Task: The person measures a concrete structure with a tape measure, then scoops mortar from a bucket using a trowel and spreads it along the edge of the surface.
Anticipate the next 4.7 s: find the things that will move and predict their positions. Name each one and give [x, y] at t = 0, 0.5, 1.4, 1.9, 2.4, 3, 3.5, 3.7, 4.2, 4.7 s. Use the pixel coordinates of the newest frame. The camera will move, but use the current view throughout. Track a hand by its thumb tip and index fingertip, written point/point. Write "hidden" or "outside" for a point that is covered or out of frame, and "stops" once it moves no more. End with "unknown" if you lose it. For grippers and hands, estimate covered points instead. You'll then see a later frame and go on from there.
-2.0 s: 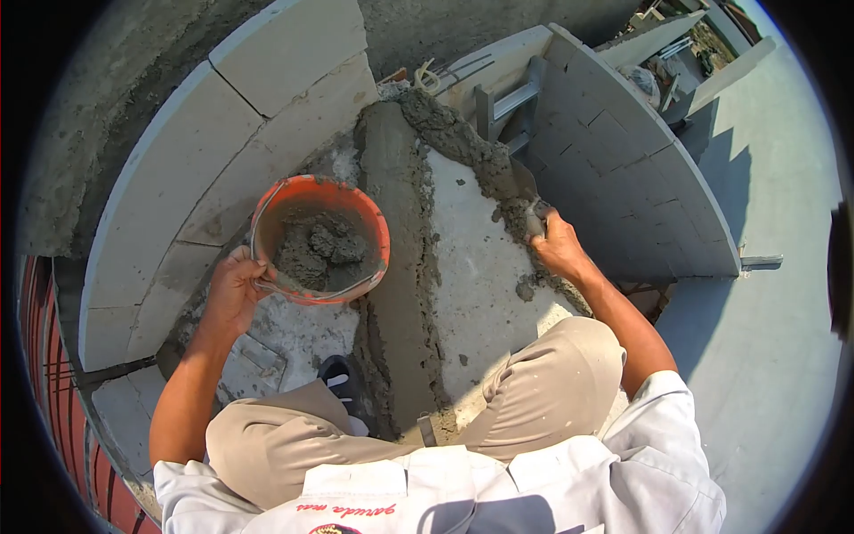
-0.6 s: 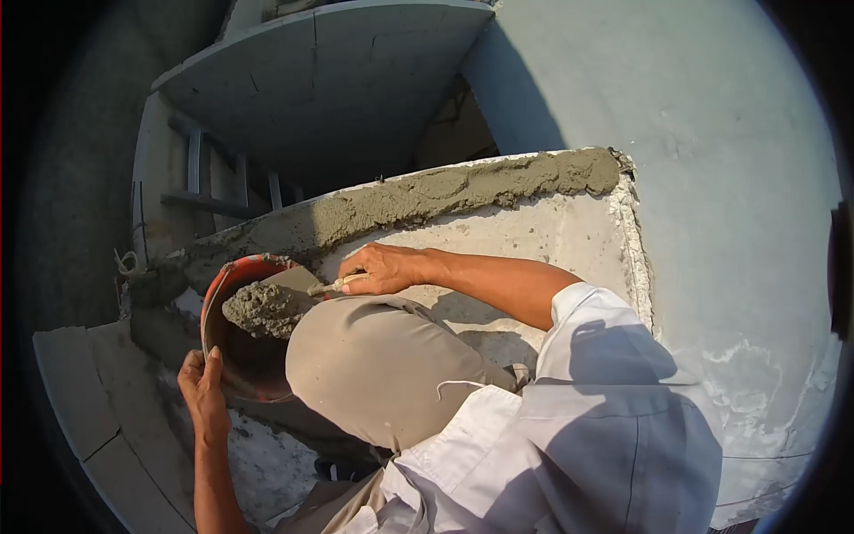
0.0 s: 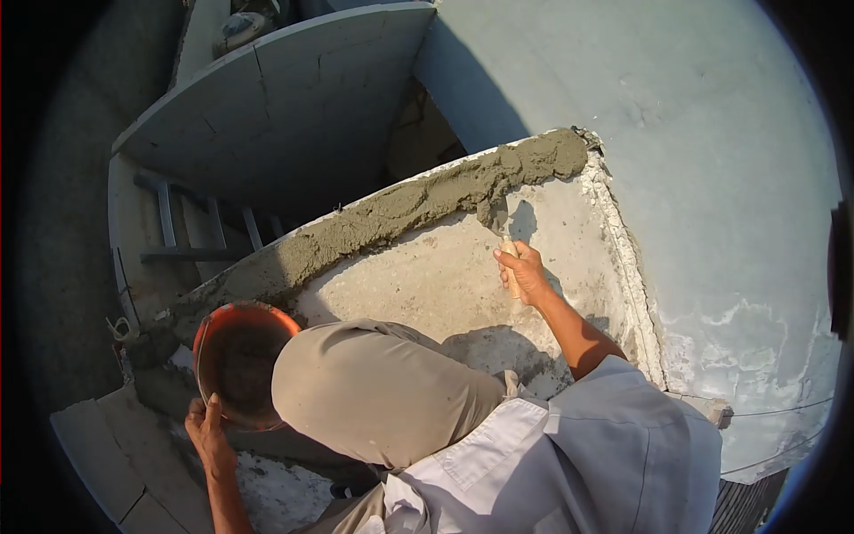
orange mortar bucket: [244, 364] [244, 375] [248, 380] [248, 376] [250, 375] [250, 378] [249, 383] [251, 386] [247, 380] [248, 377]
wooden-handled trowel: [500, 224] [537, 192] [447, 228] [542, 223] [482, 258] [512, 171] [250, 355] [242, 353] [282, 375] [431, 216]
right hand: [497, 251]/[500, 251] [534, 209]/[535, 213] [474, 260]/[483, 245] [543, 252]/[556, 242] [497, 280]/[500, 285] [532, 226]/[537, 204] [290, 330]/[272, 330] [275, 319]/[267, 320] [323, 358]/[319, 353] [460, 220]/[466, 220]

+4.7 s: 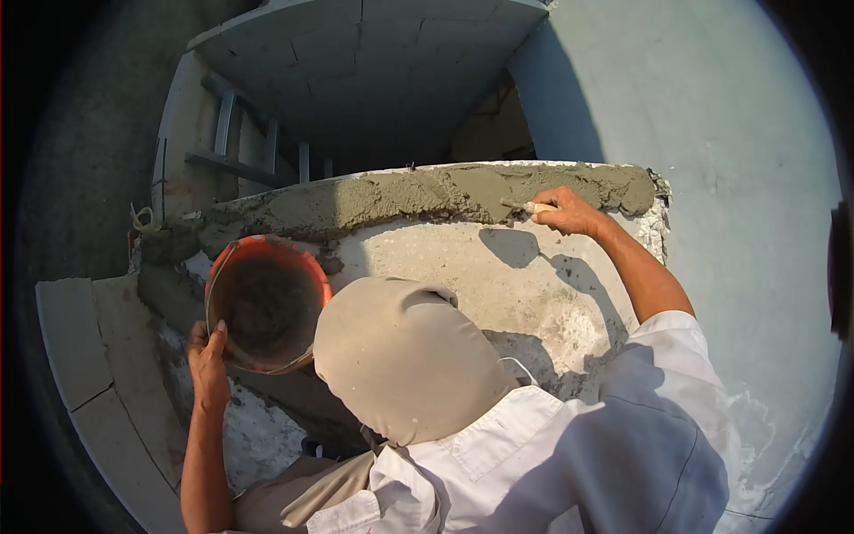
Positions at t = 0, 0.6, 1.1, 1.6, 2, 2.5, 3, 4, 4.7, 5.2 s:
orange mortar bucket: [267, 304] [269, 305] [266, 307] [265, 305] [263, 306] [248, 308] [98, 347] hidden hidden hidden
wooden-handled trowel: [507, 204] [559, 161] [553, 164] [556, 164] [493, 170] [513, 209] [638, 221] [788, 332] hidden hidden
left hand: [221, 323]/[220, 340] [225, 326]/[223, 340] [224, 330]/[221, 341] [221, 326]/[219, 337] [221, 325]/[220, 333] [211, 322]/[207, 328] [69, 378]/[79, 388] unknown
right hand: [536, 218]/[539, 221] [593, 200]/[594, 184] [585, 201]/[582, 182] [591, 200]/[590, 184] [526, 207]/[527, 189] [534, 267]/[546, 256] [659, 323]/[672, 308] [791, 383]/[785, 372] unknown

